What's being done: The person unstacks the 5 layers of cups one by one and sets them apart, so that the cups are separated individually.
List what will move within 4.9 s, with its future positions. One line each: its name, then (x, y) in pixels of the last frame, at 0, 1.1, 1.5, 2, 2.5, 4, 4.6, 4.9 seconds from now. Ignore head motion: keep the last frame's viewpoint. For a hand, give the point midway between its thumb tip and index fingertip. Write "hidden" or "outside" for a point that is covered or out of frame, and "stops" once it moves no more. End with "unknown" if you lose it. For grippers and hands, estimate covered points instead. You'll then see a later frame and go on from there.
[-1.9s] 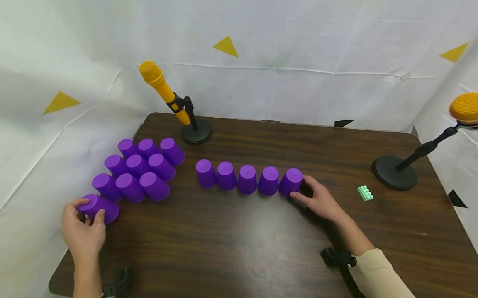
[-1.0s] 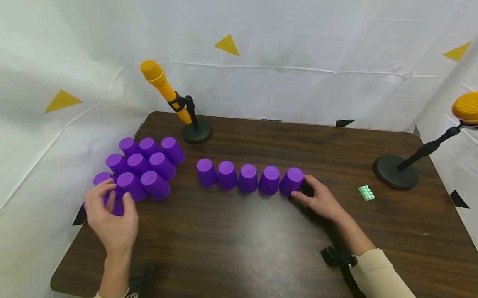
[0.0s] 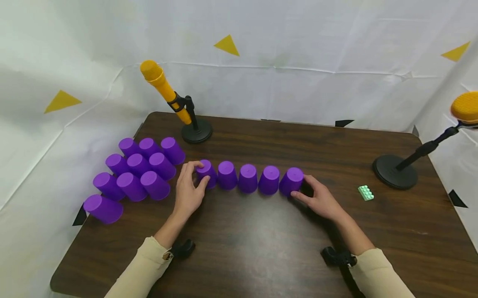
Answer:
purple plastic cup: (207, 173) (129, 209) stops
purple plastic cup: (227, 175) (227, 175) (227, 175) (227, 175) (227, 175) (152, 205) stops
left hand: (210, 172) (134, 205) (131, 204) (151, 194) (223, 176) (158, 202) (154, 203) (168, 192)

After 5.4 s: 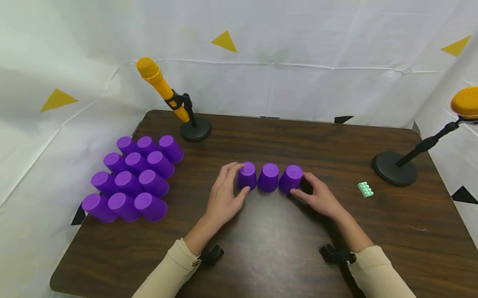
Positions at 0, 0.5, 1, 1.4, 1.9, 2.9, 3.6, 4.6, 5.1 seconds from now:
purple plastic cup: (247, 175) (246, 177) (194, 166) (184, 164) stops
purple plastic cup: (268, 177) (268, 177) (268, 177) (268, 177) (268, 177) (268, 178) (194, 197) (174, 207) (174, 207)
left hand: (248, 176) (251, 174) (199, 162) (188, 160) (204, 153) (272, 177) (200, 195) (178, 206) (178, 207)

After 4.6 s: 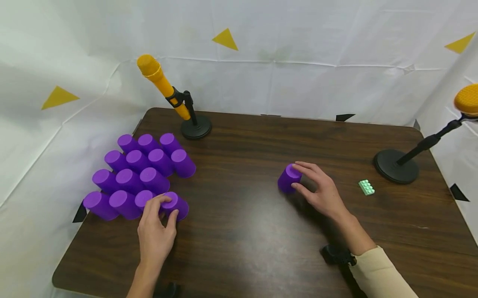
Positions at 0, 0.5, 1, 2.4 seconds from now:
purple plastic cup: (289, 178) (288, 179) (255, 179) (181, 182)
right hand: (292, 176) (290, 177) (258, 176) (183, 182)

